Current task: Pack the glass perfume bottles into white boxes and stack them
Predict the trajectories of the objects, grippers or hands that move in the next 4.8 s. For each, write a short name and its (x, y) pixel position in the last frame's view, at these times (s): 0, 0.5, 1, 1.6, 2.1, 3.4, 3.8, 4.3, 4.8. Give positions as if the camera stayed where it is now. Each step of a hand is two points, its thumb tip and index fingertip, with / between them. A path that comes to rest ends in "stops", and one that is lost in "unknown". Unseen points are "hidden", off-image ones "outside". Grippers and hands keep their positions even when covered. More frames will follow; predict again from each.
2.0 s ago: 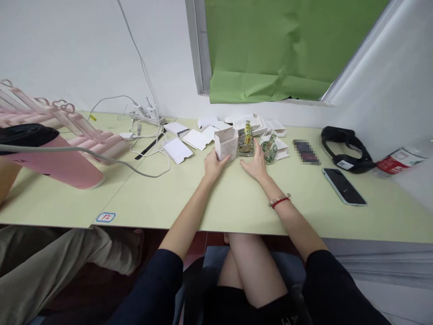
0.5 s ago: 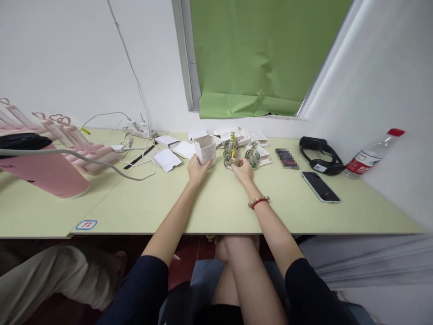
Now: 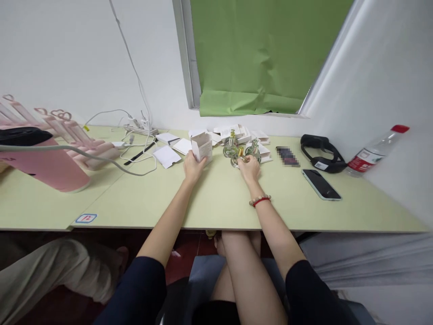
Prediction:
glass perfume bottle with gold cap: (238, 160) (239, 162) (241, 164) (243, 158) (248, 152) (248, 154) (248, 154) (247, 155) (246, 157)
left hand: (205, 158)/(198, 154) (204, 156)/(191, 145) (240, 176)/(237, 162) (246, 166)/(240, 152) (245, 163)/(245, 150) (238, 159)/(239, 150) (240, 160)/(241, 159) (244, 163)/(243, 151) (250, 167)/(243, 148)
right hand: (240, 160)/(243, 160) (246, 157)/(247, 153) (257, 157)/(258, 153) (255, 154)/(257, 149) (244, 154)/(253, 144) (244, 156)/(255, 149) (244, 157)/(252, 150) (244, 158)/(251, 148) (243, 157)/(248, 149)

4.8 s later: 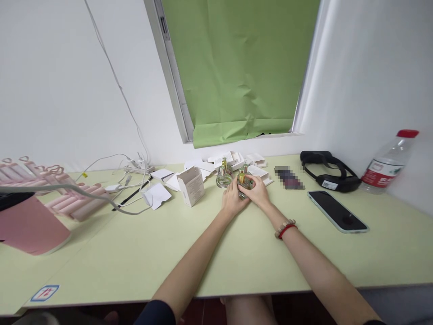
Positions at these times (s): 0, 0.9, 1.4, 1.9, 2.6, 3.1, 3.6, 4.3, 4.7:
glass perfume bottle with silver cap: (246, 179) (246, 180) (248, 180) (251, 181) (250, 181) (250, 182) (250, 181) (251, 181) (256, 180)
right hand: (240, 186)/(245, 176) (249, 179)/(247, 182) (252, 178)/(249, 183) (259, 179)/(253, 184) (241, 185)/(253, 168) (241, 185)/(252, 170) (241, 184)/(252, 170) (243, 186)/(256, 170) (247, 183)/(264, 171)

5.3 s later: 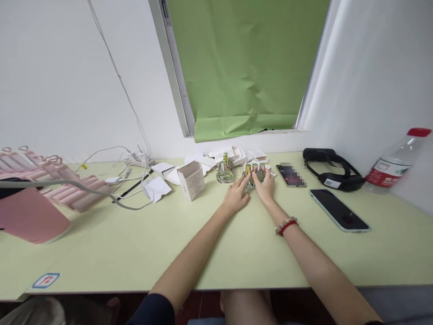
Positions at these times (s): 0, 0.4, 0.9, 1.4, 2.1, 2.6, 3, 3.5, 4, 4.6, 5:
round greenish glass perfume bottle with silver cap: (225, 175) (225, 175) (226, 176) (227, 177) (229, 177) (232, 178) stops
left hand: (246, 194)/(249, 173) (246, 195)/(250, 175) (232, 182)/(220, 167) (229, 183)/(223, 169) (229, 182)/(224, 173) (234, 182)/(229, 179) (234, 183)/(230, 171) (240, 184)/(240, 174) (243, 195)/(253, 177) (244, 195)/(252, 178) (244, 195)/(250, 179)
right hand: (254, 173)/(261, 168) (258, 172)/(261, 168) (257, 173)/(262, 167) (250, 174)/(264, 166) (245, 180)/(263, 166) (246, 184)/(264, 166) (245, 182)/(264, 167) (243, 180)/(264, 167) (263, 171)/(261, 168) (259, 172)/(264, 163) (253, 173)/(246, 164)

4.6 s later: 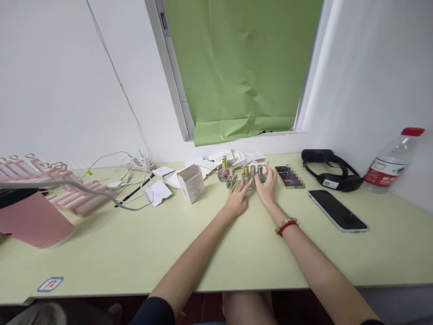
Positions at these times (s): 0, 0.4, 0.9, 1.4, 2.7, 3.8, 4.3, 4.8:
right hand: (258, 175)/(262, 165) (251, 175)/(244, 167) (251, 174)/(245, 168) (263, 170)/(256, 164) (248, 175)/(242, 166) (258, 169)/(251, 165) (265, 171)/(259, 170) (265, 172)/(260, 174)

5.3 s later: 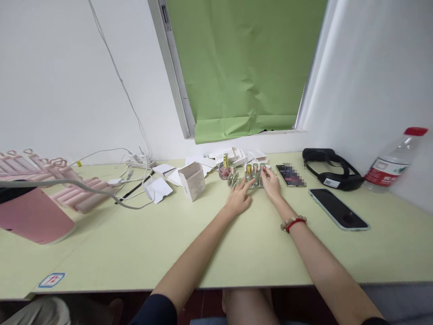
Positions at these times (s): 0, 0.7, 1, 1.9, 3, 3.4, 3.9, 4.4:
white perfume box: (192, 181) (192, 181) (192, 181) (190, 178) (220, 183) (227, 180) (238, 191) (240, 190)
round greenish glass perfume bottle with silver cap: (233, 179) (233, 178) (232, 179) (240, 194) (240, 198) (244, 189) (245, 192) (242, 184)
left hand: (247, 197)/(254, 180) (237, 183)/(230, 174) (231, 183)/(228, 178) (199, 176)/(174, 170) (221, 186)/(214, 176) (227, 190)/(220, 178) (239, 197)/(237, 191) (242, 200)/(238, 185)
right hand: (262, 171)/(260, 167) (266, 170)/(262, 165) (249, 176)/(242, 169) (234, 187)/(234, 175) (238, 182)/(242, 193) (240, 183)/(241, 183) (237, 190)/(235, 186) (237, 178)/(236, 176)

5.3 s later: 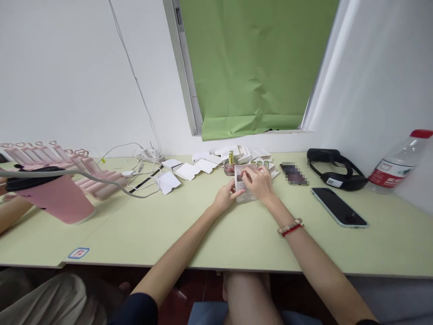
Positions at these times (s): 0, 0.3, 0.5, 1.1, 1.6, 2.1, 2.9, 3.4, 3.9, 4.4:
left hand: (244, 190)/(242, 183) (242, 187)/(240, 184) (239, 185)/(237, 181) (235, 182)/(238, 175) (235, 180)/(233, 169) (234, 180)/(234, 172) (234, 181)/(239, 176) (234, 182)/(239, 178) (233, 181)/(239, 177) (237, 183)/(238, 181)
right hand: (244, 172)/(242, 176) (250, 171)/(246, 168) (253, 170)/(248, 163) (253, 171)/(247, 166) (255, 171)/(248, 167) (256, 172)/(249, 173) (253, 174)/(247, 175) (253, 172)/(254, 165) (250, 169)/(257, 178) (249, 171)/(245, 174)

